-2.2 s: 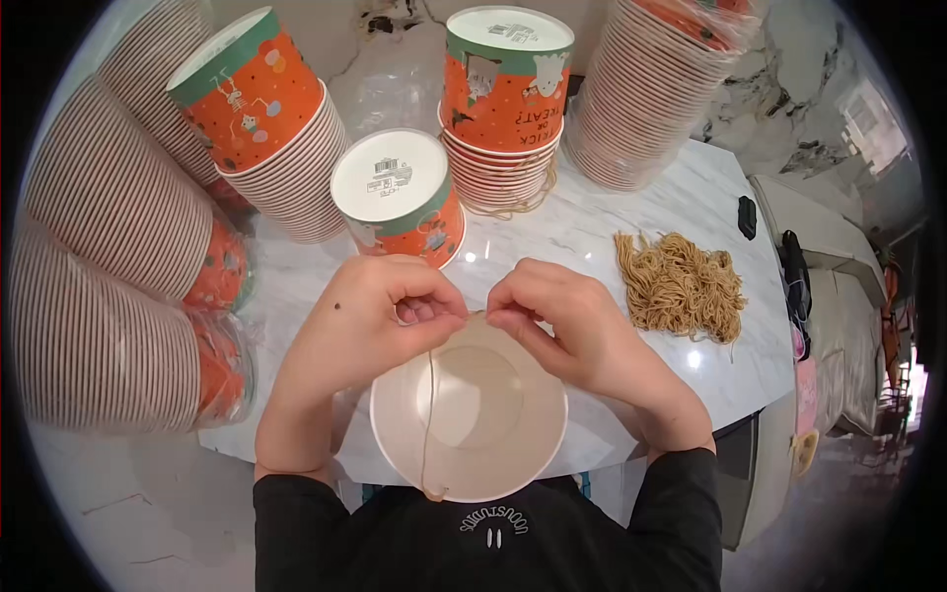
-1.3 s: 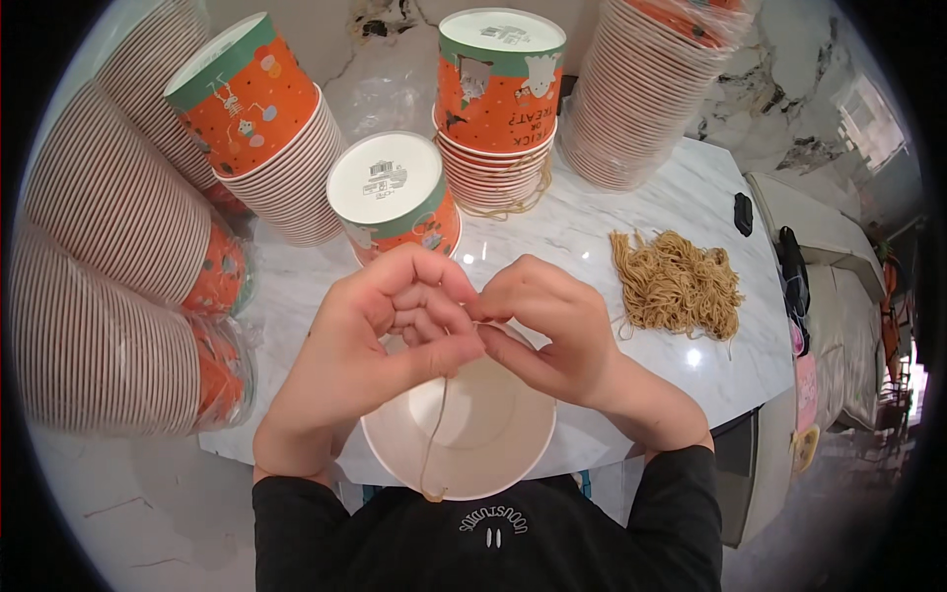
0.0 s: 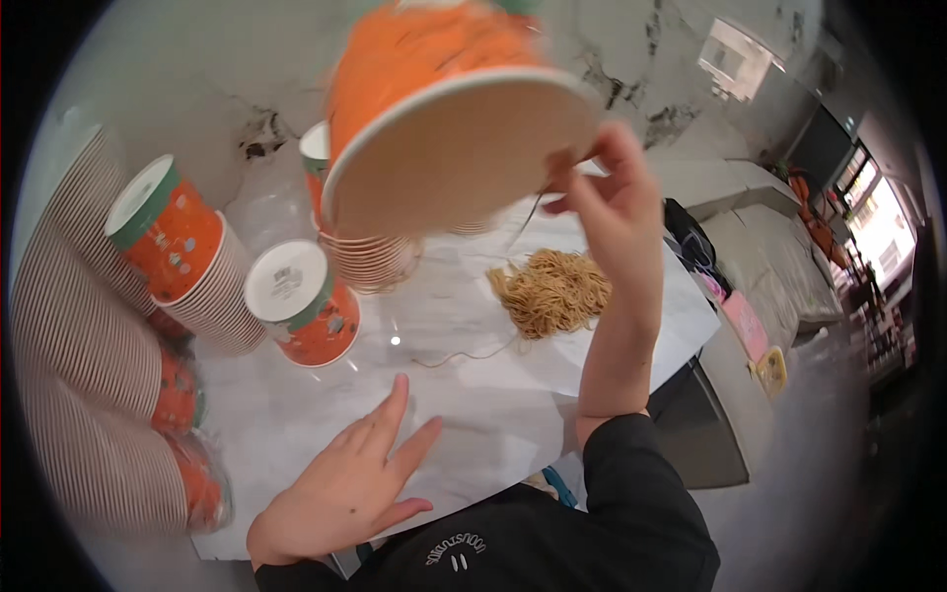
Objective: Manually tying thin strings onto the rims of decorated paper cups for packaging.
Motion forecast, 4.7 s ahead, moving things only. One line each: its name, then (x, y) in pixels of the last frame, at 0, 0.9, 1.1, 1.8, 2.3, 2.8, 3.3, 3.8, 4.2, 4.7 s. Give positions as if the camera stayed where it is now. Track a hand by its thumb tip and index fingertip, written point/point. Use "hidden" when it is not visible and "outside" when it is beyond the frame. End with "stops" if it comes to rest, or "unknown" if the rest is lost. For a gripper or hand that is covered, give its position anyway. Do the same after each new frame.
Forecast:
orange Halloween paper cup: (451, 118) (335, 135) (346, 129) (349, 167) stops
orange Halloween paper cup: (303, 303) (303, 303) (303, 303) (321, 307) (358, 328) (372, 336) (359, 366) (360, 349) stops
thin tan string: (471, 355) (471, 355) (471, 355) hidden hidden hidden (503, 345) (501, 364) (504, 373) (499, 362)
left hand: (433, 503)/(432, 436) (422, 502)/(421, 428) (383, 438)/(372, 394) (242, 311)/(243, 310) (295, 313)/(321, 305) (314, 364)/(337, 359) (323, 402)/(333, 403) (439, 480)/(417, 457) (432, 446)/(420, 439) (420, 419)/(407, 415)
right hand: (553, 157)/(565, 153) (412, 153)/(409, 149) (416, 159)/(412, 152) (433, 356)/(432, 350) (441, 347)/(440, 342) (444, 350)/(440, 346) (438, 362)/(434, 358) (445, 423)/(438, 415) (435, 444)/(429, 431) (450, 416)/(439, 406)

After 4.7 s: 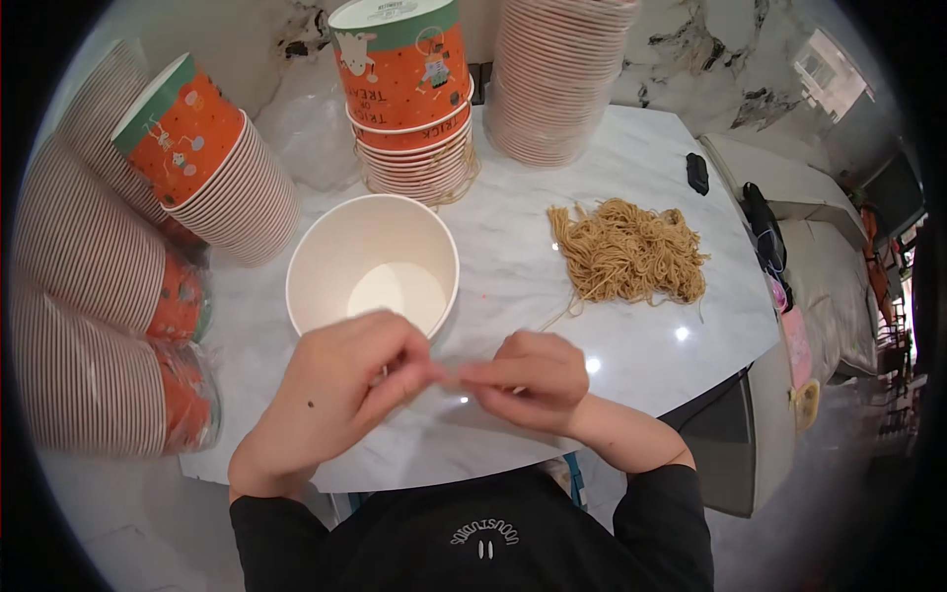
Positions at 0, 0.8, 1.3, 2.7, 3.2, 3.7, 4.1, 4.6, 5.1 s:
orange Halloween paper cup: (373, 272) (373, 272) (373, 272) (375, 316) (373, 320) (361, 321) (294, 348) (287, 335) (401, 374)
thin tan string: (547, 326) (562, 314) (552, 315) (570, 315) (568, 313) (460, 311) (436, 322) hidden hidden
left hand: (431, 378)/(416, 370) (440, 379)/(442, 361) (433, 381)/(439, 372) (406, 345)/(422, 322) (411, 337)/(422, 325) (387, 317)/(380, 311) (290, 310)/(282, 305) (317, 354)/(320, 267) (386, 275)/(391, 262)
right hand: (471, 377)/(458, 366) (467, 372)/(461, 362) (469, 373)/(460, 365) (449, 342)/(450, 331) (443, 341)/(440, 326) (442, 310)/(436, 286) (316, 320)/(319, 310) (352, 266)/(354, 274) (364, 255)/(365, 255)

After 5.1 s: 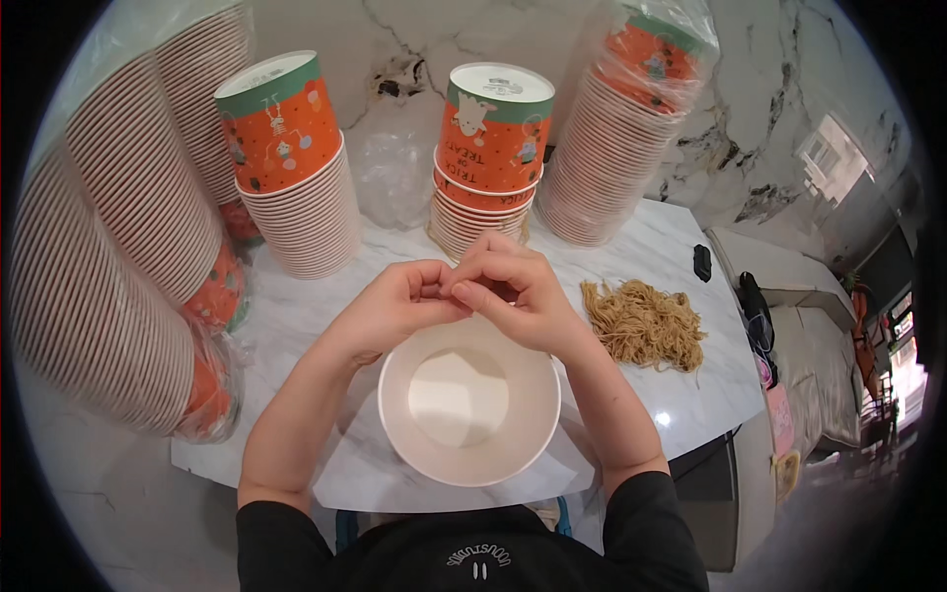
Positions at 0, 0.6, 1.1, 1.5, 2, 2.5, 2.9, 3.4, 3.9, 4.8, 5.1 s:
orange Halloween paper cup: (469, 395) (455, 391) (454, 397) (458, 399) (465, 404) (482, 394) (495, 386) (501, 389) (504, 399) stops
thin tan string: hidden (485, 289) (476, 290) (471, 295) (461, 299) (477, 298) (478, 301) (481, 302) (489, 308) (472, 313) (462, 318)
left hand: (467, 310)/(469, 300) (453, 296)/(457, 298) (453, 304)/(455, 305) (454, 307)/(458, 306) (469, 316)/(470, 315) (472, 302)/(475, 252) (470, 286)/(470, 261) (472, 291)/(469, 276) (478, 297)/(484, 280) (463, 309)/(465, 311) (455, 320)/(451, 315)
right hand: (459, 287)/(457, 288) (517, 306)/(506, 280) (488, 293)/(481, 280) (484, 289)/(482, 282) (469, 295)/(469, 284) (482, 299)/(483, 287) (482, 296)/(482, 281) (484, 300)/(487, 291) (493, 303)/(485, 292) (488, 313)/(486, 303) (475, 310)/(476, 308)

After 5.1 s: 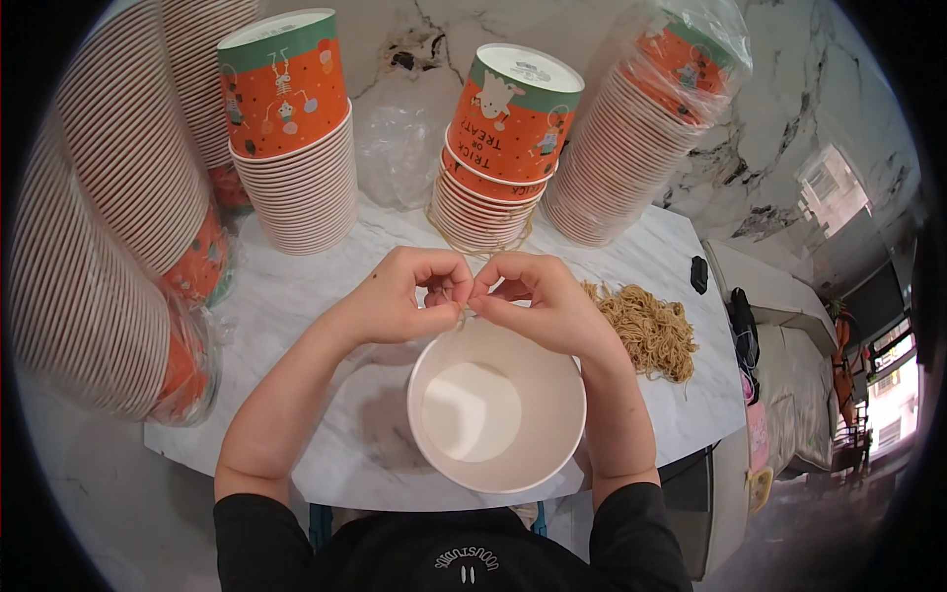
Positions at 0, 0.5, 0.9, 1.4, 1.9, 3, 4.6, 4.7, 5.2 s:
orange Halloween paper cup: (496, 404) (497, 405) (490, 402) (482, 395) (477, 380) (486, 393) (482, 398) stops
thin tan string: (465, 312) (469, 322) (471, 304) (466, 301) (466, 289) (472, 298) (465, 296) (462, 295) (454, 296)
left hand: (457, 313)/(453, 308) (461, 318)/(458, 310) (455, 312)/(453, 308) (457, 281)/(457, 296) (461, 280)/(459, 289) (461, 276)/(465, 295) (462, 278)/(460, 293) (457, 274)/(456, 287) (443, 274)/(442, 285)
right hand: (480, 305)/(480, 303) (479, 297)/(477, 298) (478, 295)/(480, 291) (480, 300)/(487, 287) (483, 297)/(475, 276) (485, 296)/(492, 288) (474, 296)/(486, 292) (472, 300)/(479, 291) (470, 313)/(472, 302)

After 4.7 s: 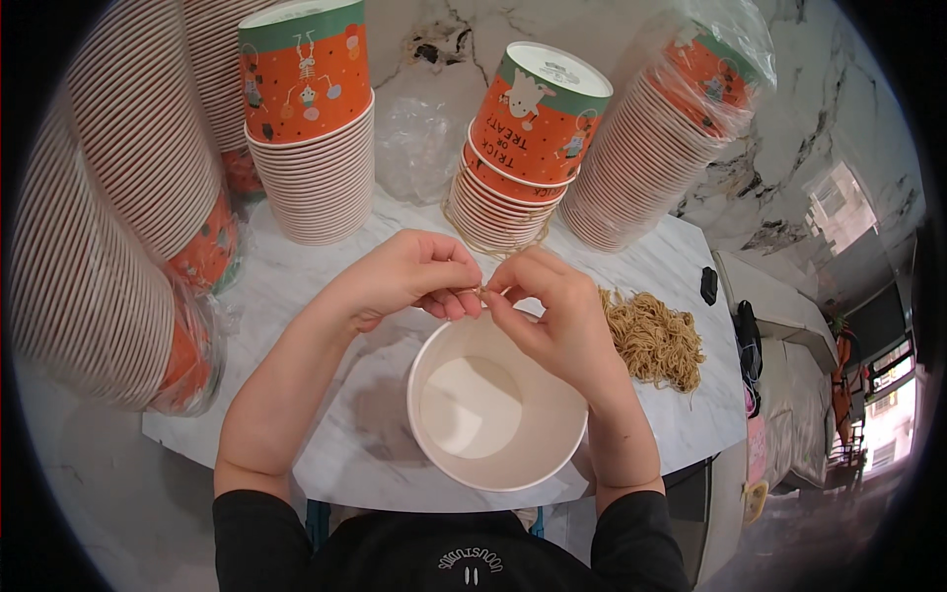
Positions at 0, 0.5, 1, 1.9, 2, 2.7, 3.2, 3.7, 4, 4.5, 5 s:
orange Halloween paper cup: (497, 401) (492, 403) (494, 401) (472, 396) (463, 396) (432, 399) (433, 400) (444, 404) (435, 399) (432, 398) (427, 398)
thin tan string: (481, 296) (472, 296) (471, 307) (472, 297) (470, 294) (472, 298) (459, 301) (534, 252) (546, 238) (447, 297) (536, 243)
left hand: (476, 274)/(474, 287) (462, 273)/(461, 285) (457, 306)/(458, 305) (449, 284)/(438, 278) (446, 283)/(436, 280) (474, 295)/(479, 265) (465, 261)/(473, 230) (460, 276)/(480, 248) (428, 243)/(445, 239) (436, 267)/(453, 271) (451, 311)/(456, 280)
right hand: (491, 301)/(499, 293) (488, 314)/(490, 304) (490, 318)/(492, 309) (498, 315)/(503, 306) (494, 314)/(501, 305) (470, 308)/(468, 294) (475, 292)/(454, 288) (648, 215)/(624, 205) (723, 225)/(720, 213) (544, 282)/(526, 247) (597, 233)/(581, 180)

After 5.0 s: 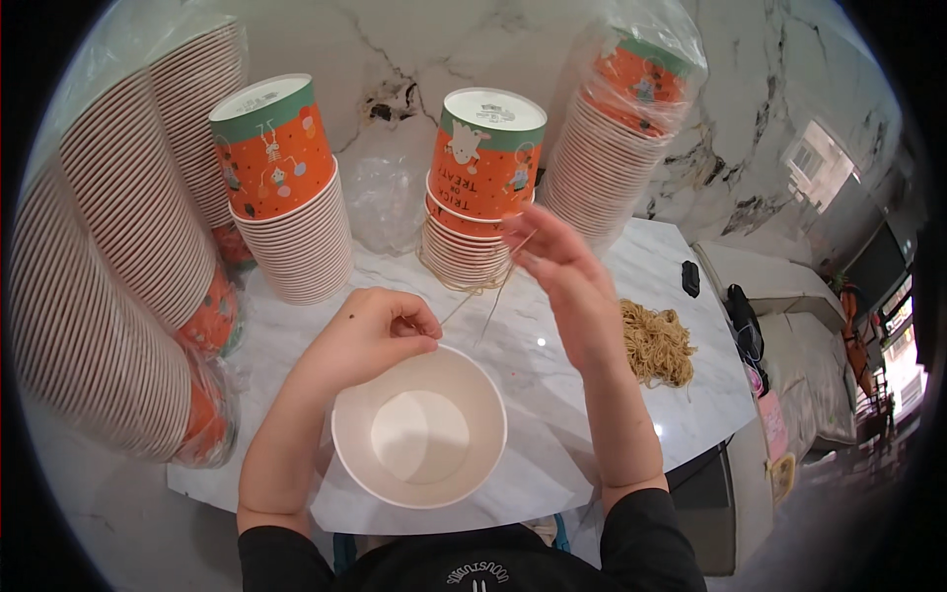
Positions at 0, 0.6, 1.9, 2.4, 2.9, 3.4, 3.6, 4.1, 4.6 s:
orange Halloween paper cup: (419, 425) (426, 379) (424, 362) (424, 362) (428, 353) (434, 364) (440, 358) (436, 340) (468, 336)
thin tan string: (496, 274) (540, 278) (391, 291) (395, 296) (388, 290) (392, 313) (394, 310) (390, 319) (385, 327)
left hand: (431, 346)/(433, 317) (408, 305)/(404, 302) (466, 353)/(467, 338) (456, 425)/(466, 362) (437, 406)/(457, 377) (445, 407)/(461, 382) (453, 417)/(468, 397) (471, 415)/(439, 409) (474, 410)/(453, 400)
right hand: (546, 254)/(527, 209) (705, 227)/(696, 194) (484, 347)/(486, 338) (511, 392)/(500, 383) (480, 418)/(467, 412) (472, 420)/(460, 409) (473, 423)/(464, 415) (487, 407)/(486, 395) (498, 388)/(497, 374)

